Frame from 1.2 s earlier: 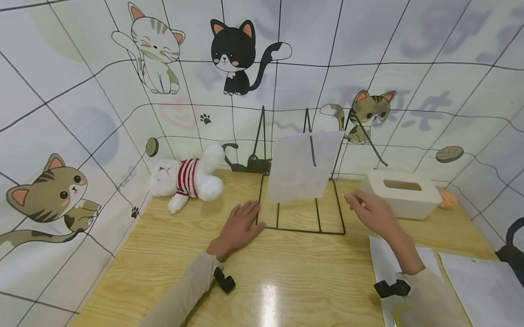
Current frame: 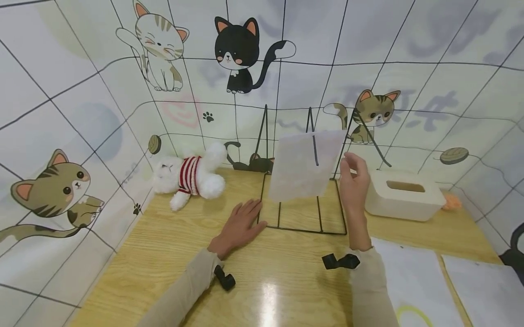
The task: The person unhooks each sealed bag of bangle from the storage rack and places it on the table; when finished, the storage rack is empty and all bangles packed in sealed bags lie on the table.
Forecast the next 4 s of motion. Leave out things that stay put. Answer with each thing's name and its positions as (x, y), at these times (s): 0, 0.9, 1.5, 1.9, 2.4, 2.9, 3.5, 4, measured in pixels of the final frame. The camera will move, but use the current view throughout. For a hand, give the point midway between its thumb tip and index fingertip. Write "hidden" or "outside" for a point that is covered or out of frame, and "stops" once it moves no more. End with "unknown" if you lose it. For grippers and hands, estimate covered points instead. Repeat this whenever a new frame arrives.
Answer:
sealed bag with pale gray bangle: (304, 166) (303, 167) (306, 166) (307, 167) (308, 170) (310, 176) (315, 189) (319, 191)
right hand: (349, 156) (340, 157) (338, 160) (339, 157) (338, 153) (348, 163) (354, 167) (355, 169)

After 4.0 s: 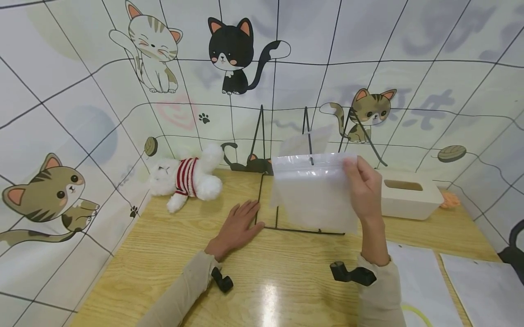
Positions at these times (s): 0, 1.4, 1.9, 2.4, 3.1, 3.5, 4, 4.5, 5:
sealed bag with pale gray bangle: (315, 192) (306, 199) (292, 219) (282, 268) (279, 280) (288, 284) (297, 286) (306, 288) (326, 288)
right hand: (351, 169) (346, 173) (325, 193) (317, 235) (306, 231) (313, 240) (324, 240) (338, 247) (347, 245)

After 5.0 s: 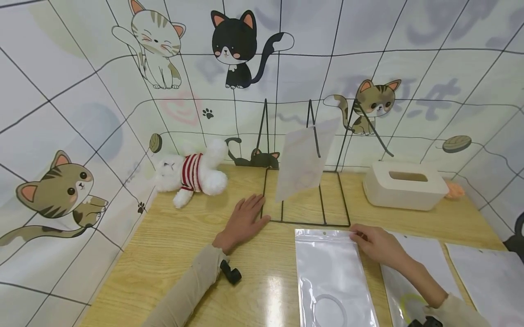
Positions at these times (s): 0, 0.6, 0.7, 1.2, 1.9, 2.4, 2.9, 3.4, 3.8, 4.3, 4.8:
sealed bag with pale gray bangle: (333, 279) (345, 277) stops
right hand: (353, 236) (365, 235) (367, 237) (371, 239) (367, 235) (366, 237) (365, 235) (360, 223) (351, 199) (343, 162) (335, 136)

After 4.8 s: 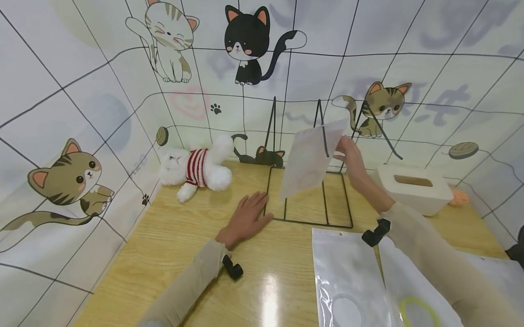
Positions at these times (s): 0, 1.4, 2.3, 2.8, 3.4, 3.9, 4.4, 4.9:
sealed bag with pink bangle: (309, 160) (317, 164) (323, 174) (325, 181) (325, 192) (306, 210) (281, 228) (282, 229)
right hand: (342, 137) (349, 133) (356, 141) (361, 151) (361, 160) (340, 180) (311, 192) (312, 193)

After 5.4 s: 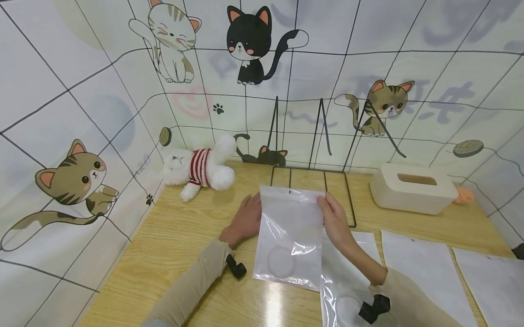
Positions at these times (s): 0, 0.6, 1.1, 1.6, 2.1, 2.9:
sealed bag with pink bangle: (290, 238) (286, 256) (286, 274) (283, 286) stops
right hand: (322, 203) (317, 216) (313, 229) (312, 248) stops

